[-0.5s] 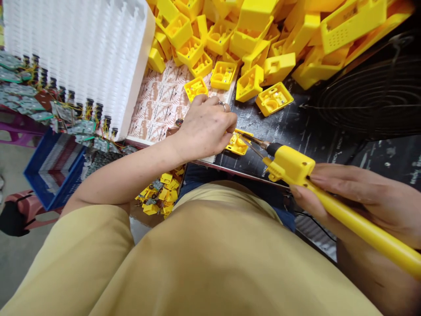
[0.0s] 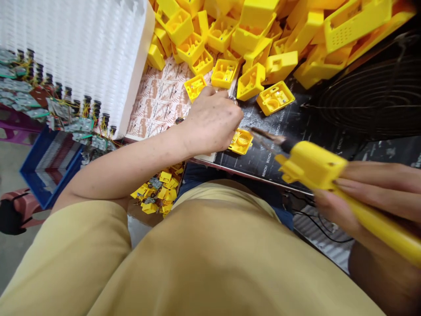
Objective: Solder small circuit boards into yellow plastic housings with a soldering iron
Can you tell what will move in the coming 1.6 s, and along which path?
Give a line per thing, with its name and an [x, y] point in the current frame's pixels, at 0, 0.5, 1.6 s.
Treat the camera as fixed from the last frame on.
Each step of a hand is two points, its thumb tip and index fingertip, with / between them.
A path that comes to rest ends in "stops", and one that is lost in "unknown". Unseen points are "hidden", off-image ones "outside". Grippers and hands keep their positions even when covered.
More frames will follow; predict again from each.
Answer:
yellow soldering gun: [311, 150] [335, 127] [280, 114]
left hand: [229, 126]/[227, 130] [229, 130]/[226, 132] [221, 139]/[219, 143]

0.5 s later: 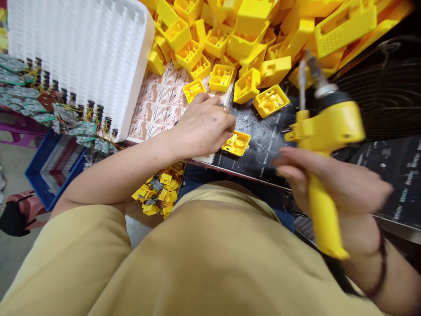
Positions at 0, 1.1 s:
yellow soldering gun: [326, 130] [274, 117]
left hand: [226, 133]/[223, 134] [219, 141]/[217, 145]
right hand: [273, 165]/[271, 154] [239, 155]/[244, 142]

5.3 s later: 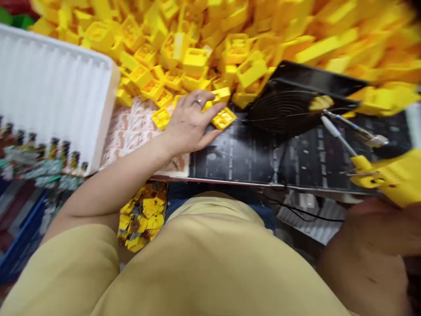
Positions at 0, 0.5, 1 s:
yellow plastic housing: [224, 118] [213, 136] [212, 156]
left hand: [215, 133]/[219, 109] [213, 148]/[220, 138] [195, 174]/[193, 148]

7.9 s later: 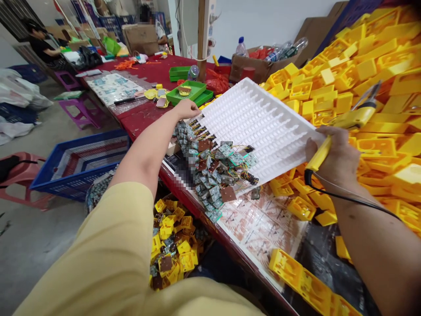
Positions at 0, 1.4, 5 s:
white ribbed tray of circuit boards: [253, 132] [264, 152] [264, 152]
left hand: [198, 115]/[199, 117] [266, 240]/[263, 243] [289, 249]/[284, 251]

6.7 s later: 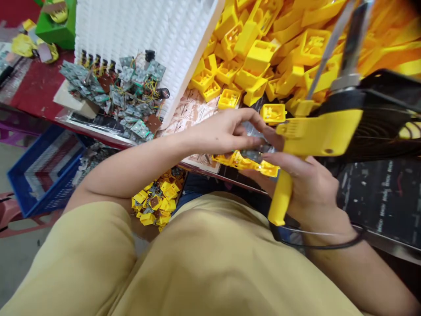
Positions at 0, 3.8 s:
yellow soldering gun: [319, 133] [306, 186]
left hand: [269, 136]/[265, 123] [235, 150]/[232, 149]
right hand: [248, 172]/[261, 158] [299, 212]/[310, 194]

